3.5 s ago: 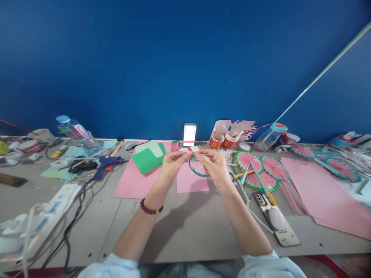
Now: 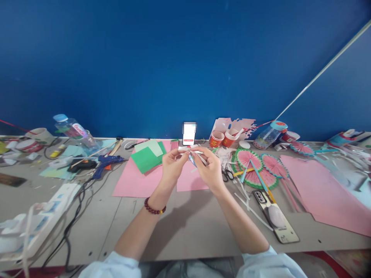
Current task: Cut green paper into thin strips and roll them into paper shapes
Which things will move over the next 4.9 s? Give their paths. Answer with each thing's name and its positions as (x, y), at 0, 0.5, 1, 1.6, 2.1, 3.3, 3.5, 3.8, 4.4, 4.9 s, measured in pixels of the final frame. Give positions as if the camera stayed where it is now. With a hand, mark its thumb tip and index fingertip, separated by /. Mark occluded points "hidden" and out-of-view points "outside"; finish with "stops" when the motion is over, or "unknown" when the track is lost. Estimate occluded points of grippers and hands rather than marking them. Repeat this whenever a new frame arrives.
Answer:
right hand: (194, 155)/(190, 151) (194, 155)/(190, 152) (194, 156)/(190, 152) (195, 155)/(189, 150) (196, 154)/(195, 142) (193, 154)/(191, 157) (193, 154)/(190, 157) (192, 155)/(190, 158) (192, 154)/(190, 157) (193, 154)/(192, 155)

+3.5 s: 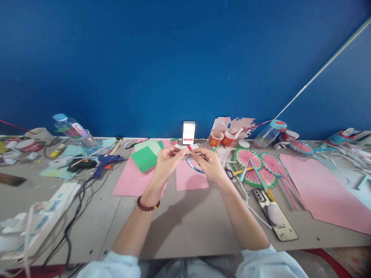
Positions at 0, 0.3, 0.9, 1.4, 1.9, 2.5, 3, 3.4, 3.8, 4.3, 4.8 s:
thin tape roll with blue core: (197, 164) (196, 164) (196, 163) (197, 159) (197, 155) (196, 150) (196, 150) (196, 156) (194, 158) stops
right hand: (192, 153)/(190, 156) (191, 154)/(189, 157) (192, 153)/(190, 156) (192, 153)/(191, 154) (193, 154)/(196, 151) (195, 153)/(197, 153) (194, 154)/(196, 154) (194, 155)/(195, 156) stops

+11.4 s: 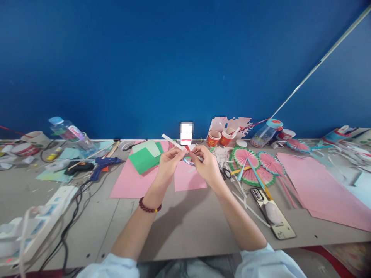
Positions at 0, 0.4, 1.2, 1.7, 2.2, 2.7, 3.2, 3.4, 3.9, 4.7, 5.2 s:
thin tape roll with blue core: (191, 159) (192, 160) (190, 157) (190, 158) (191, 158) (191, 156) (191, 157) (192, 157) (192, 155) (191, 154) (191, 150)

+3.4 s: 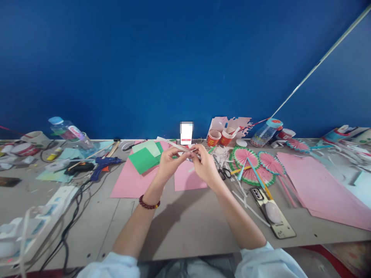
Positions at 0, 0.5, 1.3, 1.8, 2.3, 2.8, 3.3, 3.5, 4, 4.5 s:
thin tape roll with blue core: (192, 157) (192, 154) (191, 154) (191, 150) (193, 153) (192, 149) (193, 155) (193, 157) (191, 156) hidden
pale green paper strip: (173, 144) (171, 143) (169, 141) (171, 140) (172, 140) (171, 139) (178, 155) (178, 155) (166, 142) (170, 141)
left hand: (189, 152)/(190, 153) (188, 151)/(189, 154) (186, 149)/(186, 153) (186, 148)/(185, 153) (190, 153)/(188, 150) (190, 155)/(190, 151) (190, 155)/(189, 155) (190, 156)/(189, 155) (182, 148)/(181, 146) (186, 150)/(185, 149)
right hand: (193, 155)/(190, 151) (192, 155)/(189, 147) (193, 154)/(188, 148) (193, 157)/(189, 147) (193, 157)/(191, 147) (193, 159)/(193, 148) (193, 158)/(194, 149) (193, 158)/(196, 149) (195, 160)/(190, 156) (179, 197)/(171, 196)

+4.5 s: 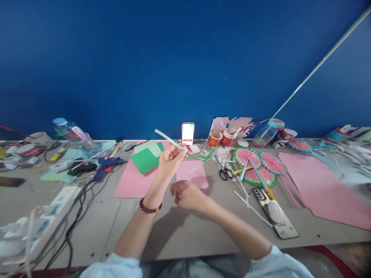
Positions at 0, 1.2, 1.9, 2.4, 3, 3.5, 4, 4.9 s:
pale green paper strip: (172, 141) (198, 183) (187, 194) (192, 184) (191, 185) (191, 184) (194, 180) (195, 182)
left hand: (188, 150)/(187, 149) (198, 187)/(199, 196) (186, 175)/(191, 189) (194, 185)/(193, 183) (190, 183)/(191, 183) (188, 186)/(192, 185) (189, 184)/(191, 183) (190, 183)/(190, 184)
right hand: (180, 197)/(173, 196) (203, 170)/(205, 165) (204, 174)/(205, 168) (194, 179)/(196, 174) (196, 181)/(191, 181) (195, 183)/(189, 183) (201, 176)/(199, 177) (207, 169)/(202, 168)

